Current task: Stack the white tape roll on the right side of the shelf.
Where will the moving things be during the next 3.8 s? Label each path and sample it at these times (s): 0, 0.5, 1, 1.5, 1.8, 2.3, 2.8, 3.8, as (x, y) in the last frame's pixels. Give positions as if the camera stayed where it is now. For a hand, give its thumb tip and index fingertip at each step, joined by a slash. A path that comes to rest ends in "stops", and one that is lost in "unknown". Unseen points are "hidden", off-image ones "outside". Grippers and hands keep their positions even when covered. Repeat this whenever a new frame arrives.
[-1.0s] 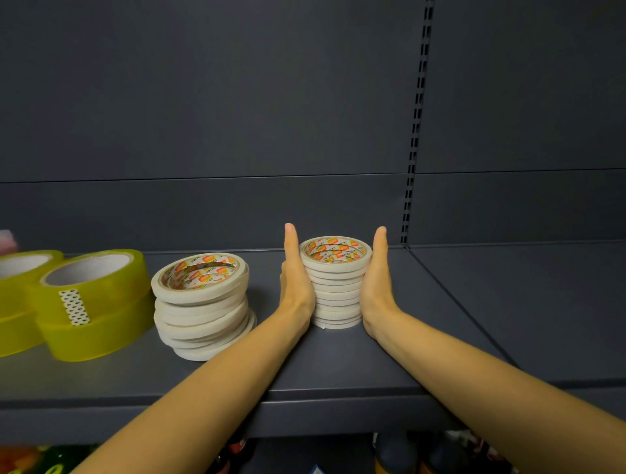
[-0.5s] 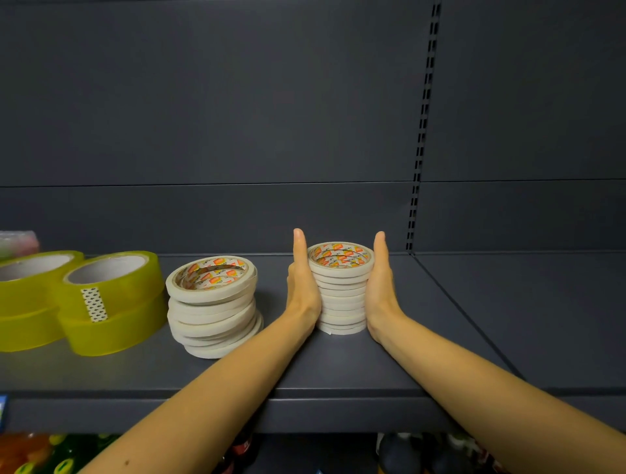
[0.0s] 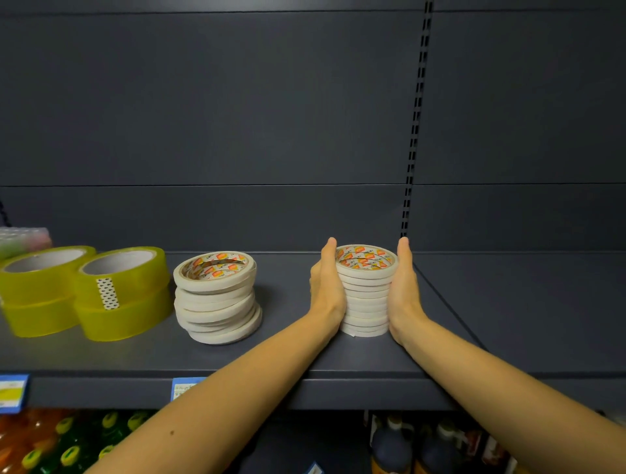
stack of white tape rolls: (217, 297) (217, 297) (217, 297) (240, 283) (250, 281) stops
left hand: (333, 238)/(360, 259) (294, 246)/(324, 260) (169, 270)/(199, 272) (196, 235)/(247, 256) (211, 233)/(258, 253) (218, 229)/(254, 246) (209, 227)/(255, 249) (200, 225)/(251, 246)
right hand: (397, 239)/(358, 260) (431, 228)/(416, 216) (281, 247)/(264, 256) (290, 238)/(249, 259) (291, 238)/(258, 256) (283, 235)/(255, 253) (287, 236)/(261, 254) (286, 234)/(268, 250)

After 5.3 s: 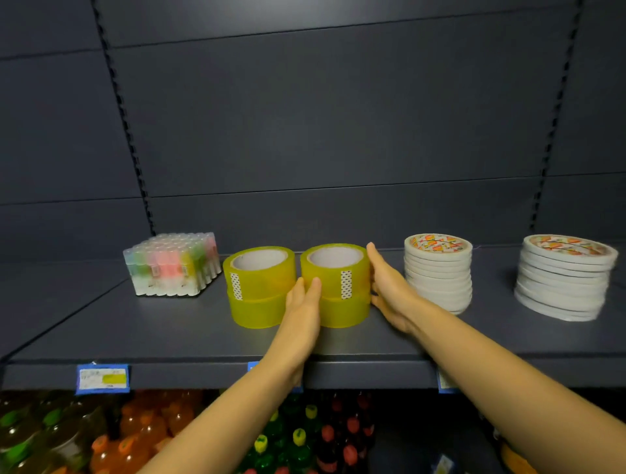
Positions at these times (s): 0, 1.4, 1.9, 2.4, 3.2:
pair of yellow tape rolls: (260, 286) (259, 286) (249, 287) (240, 289) (240, 289)
left hand: (316, 275)/(302, 267) (236, 247)/(260, 258) (235, 254)/(254, 261) (112, 228)/(119, 224) (116, 247)/(161, 256)
right hand: (362, 243)/(344, 256) (276, 255)/(278, 262) (270, 252)/(263, 262) (181, 248)/(176, 218) (172, 243)/(170, 251)

